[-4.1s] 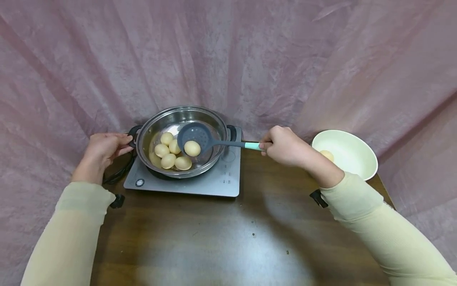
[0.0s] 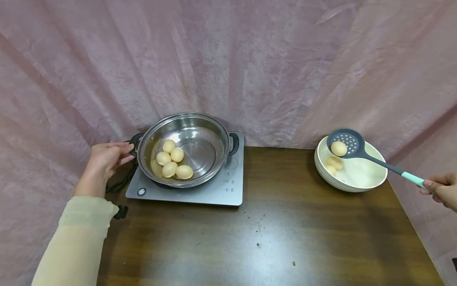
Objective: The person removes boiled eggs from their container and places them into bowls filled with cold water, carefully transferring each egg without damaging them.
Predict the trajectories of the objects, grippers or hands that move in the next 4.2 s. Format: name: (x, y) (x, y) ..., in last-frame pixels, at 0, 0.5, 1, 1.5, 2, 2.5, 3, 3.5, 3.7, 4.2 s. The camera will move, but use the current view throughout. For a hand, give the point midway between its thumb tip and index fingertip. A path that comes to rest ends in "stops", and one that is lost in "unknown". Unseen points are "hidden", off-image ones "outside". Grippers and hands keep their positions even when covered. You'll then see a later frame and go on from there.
gray slotted spoon with mint handle: hidden hidden (376, 160) (376, 156) (380, 154) (381, 149) (348, 147) (293, 137) (269, 130) hidden

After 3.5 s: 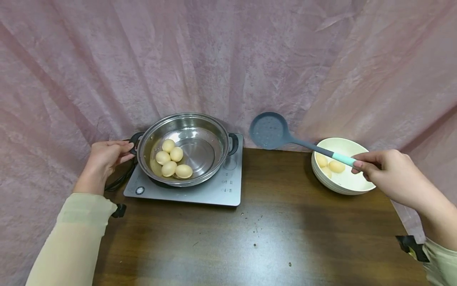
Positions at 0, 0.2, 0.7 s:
gray slotted spoon with mint handle: (292, 139) (268, 132) hidden
right hand: (348, 164) (321, 155) unknown

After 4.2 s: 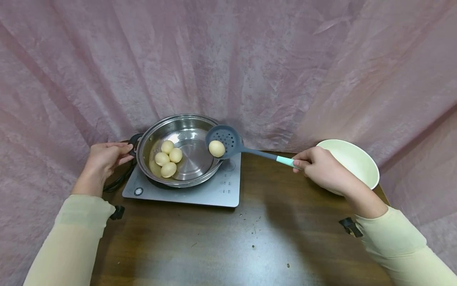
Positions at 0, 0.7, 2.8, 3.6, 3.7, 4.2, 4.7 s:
gray slotted spoon with mint handle: (244, 149) (282, 145) (362, 167) (363, 164) (364, 164) (365, 162) (365, 160)
pale boiled egg: (216, 149) (255, 139) (335, 155) (335, 156) (335, 157) (336, 154) (334, 168)
right hand: (290, 166) (330, 169) (402, 196) (402, 193) stops

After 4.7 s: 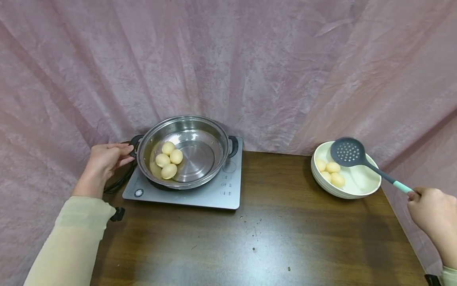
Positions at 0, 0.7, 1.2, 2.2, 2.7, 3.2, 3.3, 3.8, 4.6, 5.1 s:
gray slotted spoon with mint handle: (367, 163) (360, 160) (335, 158) (296, 149) (261, 142) (243, 145) (243, 145) (237, 147) (210, 161) (203, 162)
right hand: (406, 194) (399, 191) (375, 188) (341, 178) (307, 168) (287, 166) (286, 167) (279, 167) (249, 174) (241, 173)

